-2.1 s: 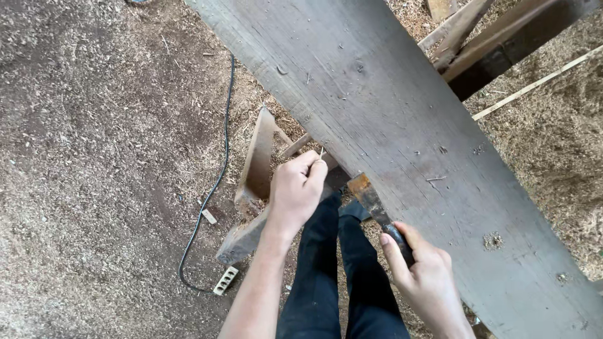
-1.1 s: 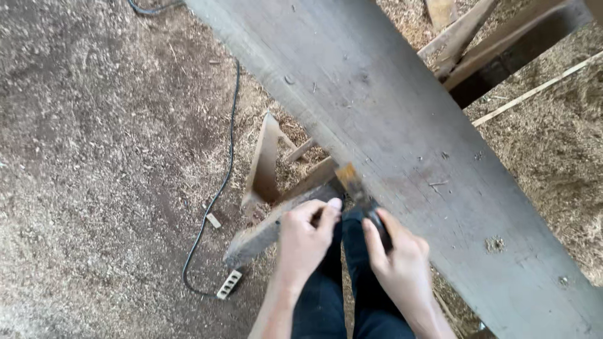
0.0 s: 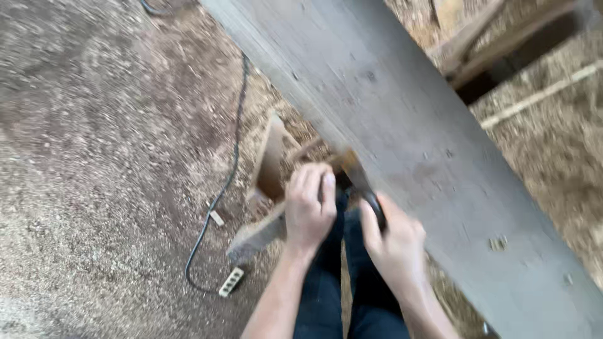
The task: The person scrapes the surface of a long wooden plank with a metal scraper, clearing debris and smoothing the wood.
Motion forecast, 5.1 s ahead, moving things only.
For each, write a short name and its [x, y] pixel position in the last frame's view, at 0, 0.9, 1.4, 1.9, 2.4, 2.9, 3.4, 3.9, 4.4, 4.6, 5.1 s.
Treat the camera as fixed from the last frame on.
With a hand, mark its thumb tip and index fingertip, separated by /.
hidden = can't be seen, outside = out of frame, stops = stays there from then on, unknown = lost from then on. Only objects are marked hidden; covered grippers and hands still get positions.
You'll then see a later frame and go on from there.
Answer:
rusty metal scraper with black handle: [364, 187] [408, 235] [428, 246] [407, 232] [414, 236] [394, 221] [399, 217] [447, 254] [423, 234] [402, 215] [402, 226]
left hand: [325, 171]/[325, 167] [377, 185]/[375, 170] [378, 172]/[371, 164] [379, 184]/[379, 177] [367, 172]/[371, 163] [364, 172]/[367, 163] [367, 173]/[364, 169] [373, 185]/[367, 191] [347, 213]/[354, 198] [368, 234]/[362, 222] [359, 214]/[367, 212]
right hand: [364, 203]/[371, 191] [423, 263]/[429, 250] [431, 267]/[437, 251] [414, 260]/[421, 246] [411, 250]/[421, 234] [399, 242]/[409, 228] [400, 239]/[408, 224] [451, 276]/[459, 260] [427, 253]/[432, 236] [408, 237]/[414, 222] [407, 245]/[413, 231]

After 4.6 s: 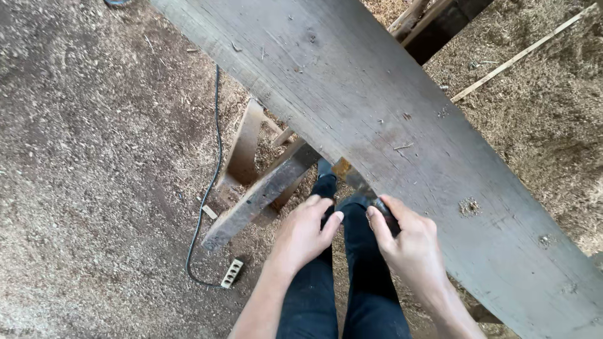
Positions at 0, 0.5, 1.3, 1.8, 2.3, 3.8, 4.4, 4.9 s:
rusty metal scraper with black handle: [367, 194] [367, 206] [367, 209] [373, 212] [363, 200] [389, 225] [407, 236] [420, 245]
left hand: [336, 216]/[332, 204] [326, 196]/[336, 194] [372, 225]/[389, 226] [382, 235]/[385, 237] [375, 226]/[370, 234] [356, 212]/[360, 214] [387, 163]/[396, 132] [395, 178]/[408, 149]
right hand: [373, 216]/[381, 201] [372, 224]/[379, 210] [377, 242]/[379, 209] [386, 251]/[391, 218] [375, 238]/[377, 210] [396, 243]/[405, 229] [409, 254]/[415, 247] [423, 256]/[424, 248]

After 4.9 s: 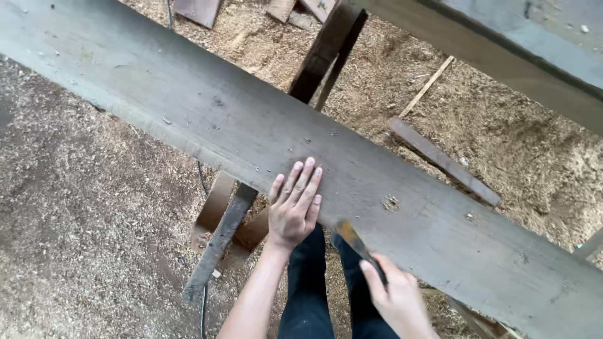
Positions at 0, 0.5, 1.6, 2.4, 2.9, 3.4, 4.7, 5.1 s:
rusty metal scraper with black handle: [362, 250] [347, 246] [345, 301] [320, 250] [347, 250] [332, 250] [355, 260] [355, 256]
left hand: [314, 194]/[316, 168] [315, 195]/[317, 169] [327, 196]/[329, 173] [346, 225]/[371, 228] [340, 222]/[370, 229] [345, 229]/[373, 233] [347, 226]/[371, 233] [350, 227]/[375, 233]
right hand: [364, 259]/[368, 252] [362, 264]/[367, 256] [342, 296]/[340, 278] [311, 252]/[302, 246] [334, 253]/[324, 247] [327, 250]/[317, 244] [349, 259]/[341, 253] [349, 257]/[339, 253]

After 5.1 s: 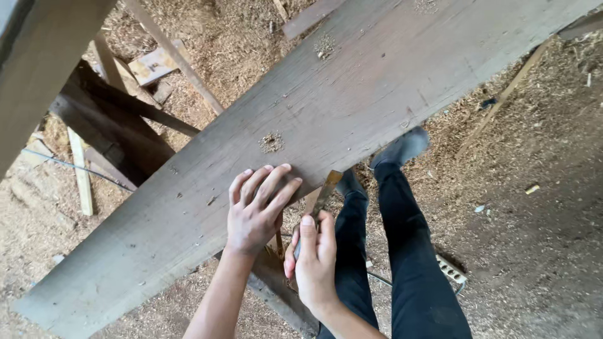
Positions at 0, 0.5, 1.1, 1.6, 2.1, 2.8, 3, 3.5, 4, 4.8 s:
rusty metal scraper with black handle: [316, 209] [329, 208] [350, 193] [358, 196] [399, 160] [403, 170] [408, 160] [437, 132] [413, 154] [430, 148]
left hand: [281, 200]/[296, 180] [317, 181]/[326, 161] [347, 163]/[356, 145] [359, 147]/[377, 128] [365, 146]/[379, 131] [368, 143]/[384, 128] [399, 128]/[414, 113] [418, 123]/[435, 104] [417, 117]/[435, 100] [422, 117]/[439, 99]
right hand: [308, 219]/[302, 225] [324, 219]/[315, 218] [337, 204]/[329, 206] [350, 203]/[342, 203] [388, 180]/[375, 182] [402, 172]/[395, 160] [406, 167]/[392, 157] [426, 147]/[409, 155] [412, 159]/[394, 164] [433, 144]/[411, 151]

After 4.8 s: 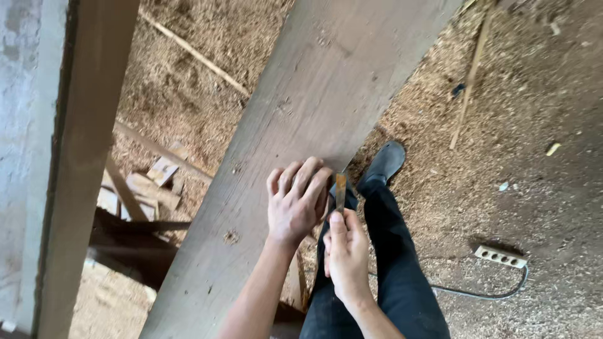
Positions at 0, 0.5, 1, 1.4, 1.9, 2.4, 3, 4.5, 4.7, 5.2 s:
rusty metal scraper with black handle: [339, 207] [354, 197] [360, 180] [370, 151] [373, 154] [389, 112] [385, 129] [394, 110] [395, 121] [397, 96]
left hand: [325, 184]/[327, 171] [324, 183]/[328, 171] [344, 154]/[347, 139] [360, 137]/[364, 118] [369, 106]/[375, 91] [368, 105]/[372, 89] [375, 104]/[381, 84] [391, 67]/[400, 48] [397, 55]/[405, 38] [390, 60]/[398, 41]
right hand: [337, 206]/[326, 213] [349, 213]/[348, 192] [359, 178]/[361, 154] [368, 168]/[374, 149] [368, 170]/[374, 148] [386, 136]/[399, 116] [382, 139]/[393, 121] [394, 126]/[405, 112] [399, 114]/[410, 96] [399, 112]/[410, 98]

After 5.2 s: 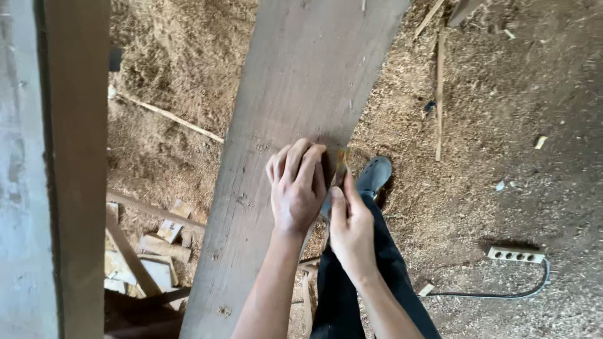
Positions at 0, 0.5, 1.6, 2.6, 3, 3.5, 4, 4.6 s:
rusty metal scraper with black handle: [338, 181] [336, 187] [341, 201] [349, 188] [375, 189] [338, 186] [412, 189] [348, 205]
left hand: [318, 163]/[320, 150] [321, 168]/[323, 154] [318, 166]/[322, 152] [319, 166]/[323, 154] [318, 165]/[322, 152] [319, 168]/[323, 154] [375, 183]/[371, 169] [330, 143]/[331, 131]
right hand: [340, 199]/[352, 178] [337, 198]/[335, 179] [340, 219]/[342, 194] [345, 194]/[354, 173] [388, 194]/[360, 188] [336, 194]/[338, 174] [418, 193]/[399, 172] [343, 201]/[352, 182]

